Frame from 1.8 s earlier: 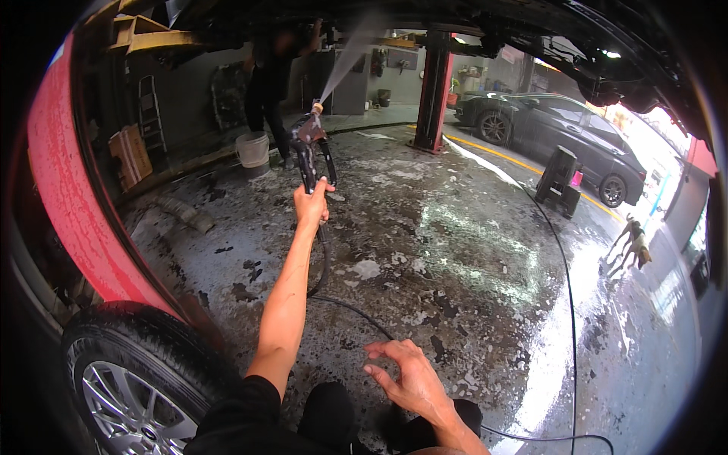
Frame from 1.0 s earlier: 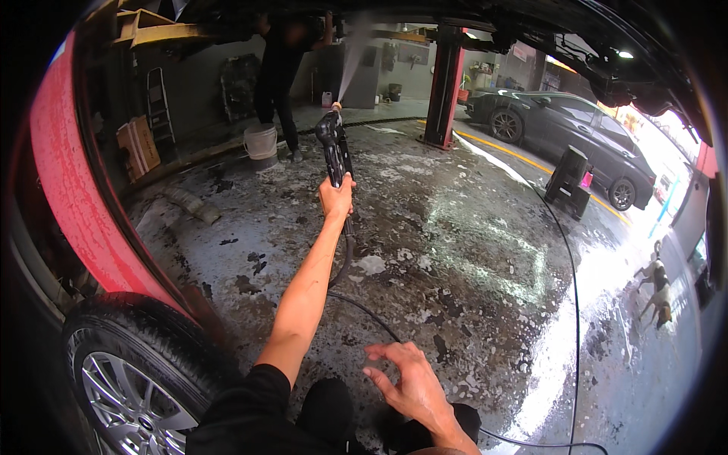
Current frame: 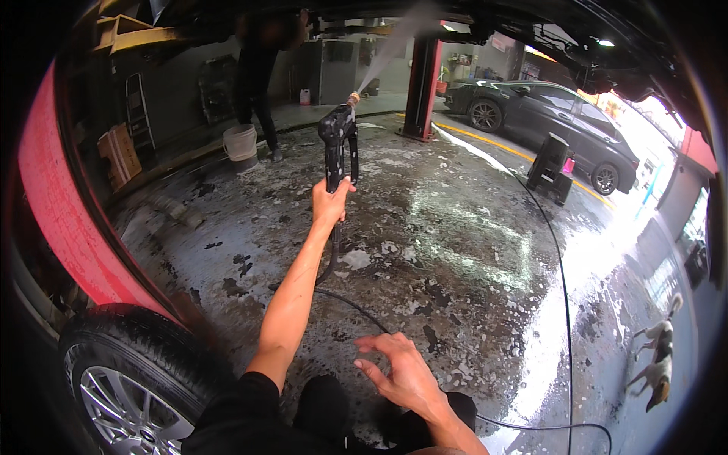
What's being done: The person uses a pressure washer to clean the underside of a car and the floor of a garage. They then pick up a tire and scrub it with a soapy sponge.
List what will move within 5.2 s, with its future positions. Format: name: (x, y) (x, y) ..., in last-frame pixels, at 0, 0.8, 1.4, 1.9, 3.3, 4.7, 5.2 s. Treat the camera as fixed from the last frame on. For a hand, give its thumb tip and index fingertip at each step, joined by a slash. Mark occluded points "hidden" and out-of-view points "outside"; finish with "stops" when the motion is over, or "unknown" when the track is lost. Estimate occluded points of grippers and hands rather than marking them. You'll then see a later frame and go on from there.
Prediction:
black pressure washer spray gun: (337, 141) (368, 151) (381, 167) (363, 181) (391, 208) (640, 272) (675, 255)
black pressure washer hose: (334, 295) (345, 299) (344, 308) (357, 304) (365, 321) (401, 341) (425, 339)
left hand: (348, 177)/(350, 190) (373, 192)/(372, 207) (386, 213)/(386, 227) (371, 233)/(374, 242) (390, 264)/(390, 270) (471, 350)/(478, 306) (376, 346)/(370, 333)
right hand: (360, 363)/(361, 344) (359, 362)/(359, 342) (363, 364)/(363, 343) (360, 363)/(359, 344) (354, 364)/(355, 345) (631, 265)/(627, 268) (670, 243)/(668, 248)

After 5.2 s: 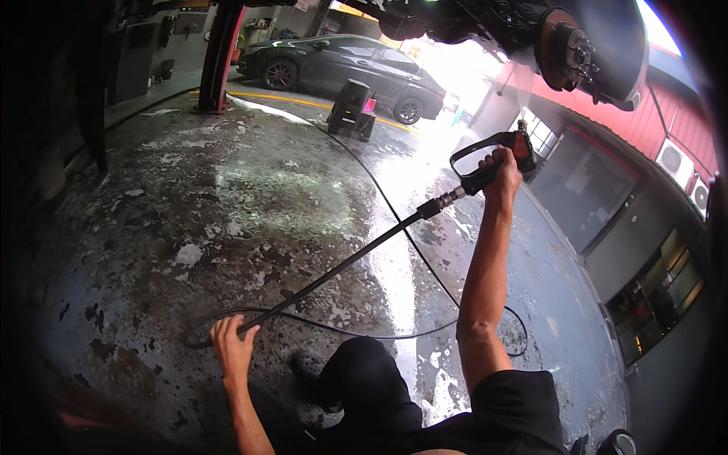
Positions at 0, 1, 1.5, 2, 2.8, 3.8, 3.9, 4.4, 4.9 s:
black pressure washer spray gun: (507, 152) (505, 180) (492, 175) (459, 77) (457, 42) (467, 49) (467, 51) (477, 61) (492, 82)
black pressure washer hose: (298, 296) (300, 316) (302, 318) (318, 284) (375, 259) (383, 262) (384, 263) (392, 263) (392, 272)
left hand: (255, 328)/(241, 319) (259, 337)/(244, 335) (258, 342)/(243, 340) (275, 303)/(261, 302) (348, 269)/(331, 264) (362, 269)/(344, 266) (363, 270)/(346, 267) (372, 270)/(356, 267) (367, 278)/(352, 273)
right hand: (500, 144)/(498, 148) (499, 173)/(496, 176) (487, 170)/(486, 172) (438, 82)/(470, 86) (456, 51)/(469, 44) (462, 59)/(478, 49) (464, 63)/(481, 53) (474, 72)/(489, 64) (484, 93)/(500, 86)

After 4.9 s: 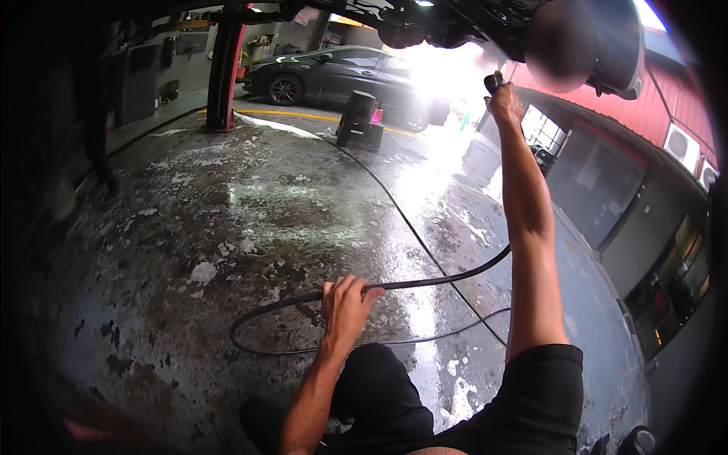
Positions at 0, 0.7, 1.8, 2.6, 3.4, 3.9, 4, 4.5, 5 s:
black pressure washer spray gun: (495, 85) (482, 96) (438, 97) (424, 130) (373, 149) (320, 164) (307, 162) (275, 161) (247, 170)
black pressure washer hose: (406, 284) (380, 297) (330, 316) (309, 326) (281, 352) (250, 375) (250, 378) (246, 377) (243, 382)
left hand: (381, 291)/(366, 287) (354, 307)/(339, 303) (303, 336)/(288, 334) (282, 352)/(269, 352) (249, 386)/(237, 385) (224, 406)/(215, 406) (225, 408)/(217, 408) (224, 416)/(217, 417) (228, 423)/(220, 425)
right hand: (488, 97)/(503, 89) (478, 105)/(487, 99) (429, 100)/(431, 104) (416, 129)/(416, 132) (359, 149)/(358, 149) (306, 170)/(308, 171) (296, 168)/(299, 170) (262, 165)/(268, 170) (235, 172)/(240, 178)

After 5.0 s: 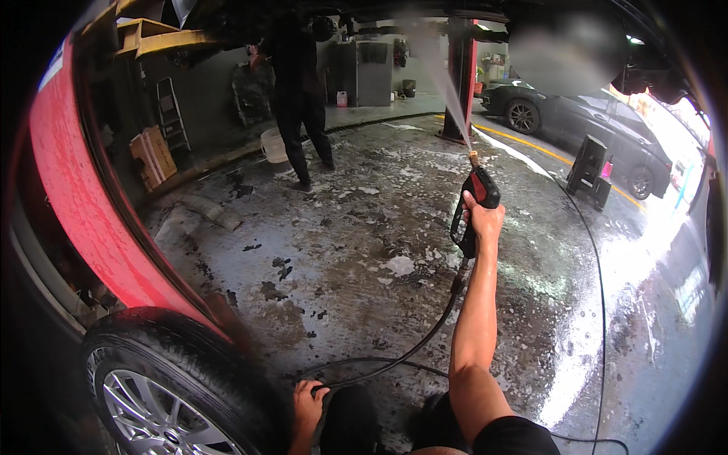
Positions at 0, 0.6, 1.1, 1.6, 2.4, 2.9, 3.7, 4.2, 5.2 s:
black pressure washer spray gun: (478, 195) (465, 194) (462, 184) (455, 179) (390, 185) (421, 179) (505, 183) (522, 188) (556, 196)
black pressure washer hose: (371, 373) (368, 375) (373, 372) (372, 371) (366, 375) (369, 374) (375, 372) (386, 371) (393, 375)
left hand: (328, 389)/(320, 386) (328, 390)/(320, 386) (329, 383)/(323, 379) (328, 379)/(322, 375) (325, 382)/(318, 378) (328, 381)/(321, 377) (331, 379)/(324, 376) (338, 376)/(330, 372) (341, 379)/(332, 374)
right hand: (466, 192)/(469, 199) (453, 194)/(457, 200) (448, 190)/(461, 188) (438, 192)/(463, 174) (383, 206)/(409, 176) (409, 199)/(435, 172) (483, 190)/(502, 188) (502, 194)/(519, 190) (540, 195)/(556, 188)

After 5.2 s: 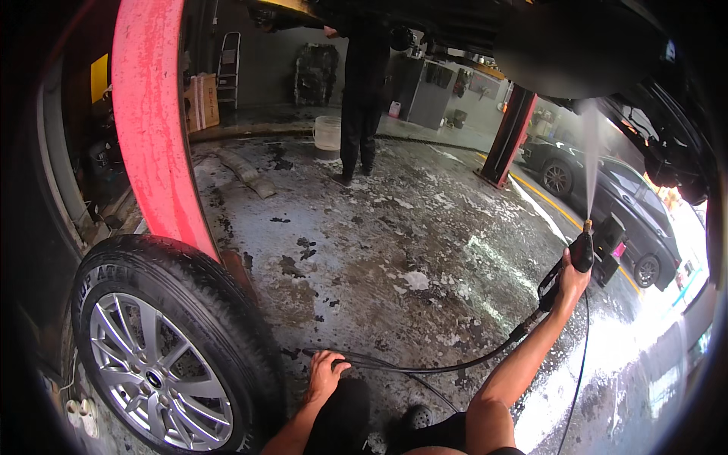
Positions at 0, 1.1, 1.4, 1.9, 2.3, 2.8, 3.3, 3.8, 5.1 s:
black pressure washer spray gun: (578, 256) (593, 247) (624, 275) (642, 322) hidden hidden hidden hidden hidden
black pressure washer hose: (406, 370) (425, 367) (434, 370) (440, 390) (451, 442) outside outside outside (552, 442)
left hand: (349, 365)/(342, 358) (347, 355)/(343, 351) (353, 355)/(348, 351) (357, 358)/(354, 354) (417, 379)/(410, 372) (531, 429)/(521, 407) (534, 436)/(531, 408) (527, 448)/(530, 416) (469, 383)/(457, 370)
right hand: (566, 252)/(579, 250) (573, 242)/(603, 240) (607, 264)/(631, 266) (630, 311)/(642, 315) (658, 392)/(665, 394) unknown

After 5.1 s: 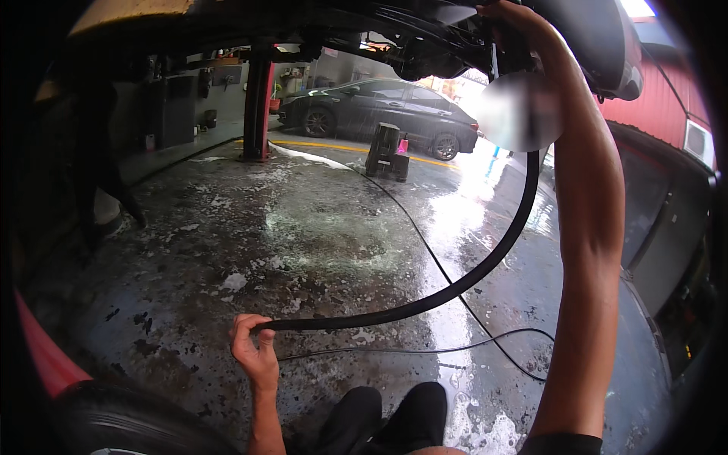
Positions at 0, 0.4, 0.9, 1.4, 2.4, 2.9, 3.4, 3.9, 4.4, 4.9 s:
black pressure washer spray gun: (508, 48) (493, 11) outside outside (474, 4) outside outside outside stops
black pressure washer hose: (372, 318) (434, 197) (383, 60) (374, 32) (504, 22) (525, 38) (546, 57) (544, 50) stops
left hand: (274, 324)/(266, 322) (294, 249)/(283, 258) (182, 209)/(182, 219) (173, 128)/(173, 139) outside outside (538, 18)/(528, 20) (540, 19)/(529, 24) (540, 23)/(531, 28) (543, 28)/(533, 32)
right hand: (484, 13)/(488, 23) outside outside outside/(429, 2) outside outside (471, 3)/(469, 5) outside outside outside

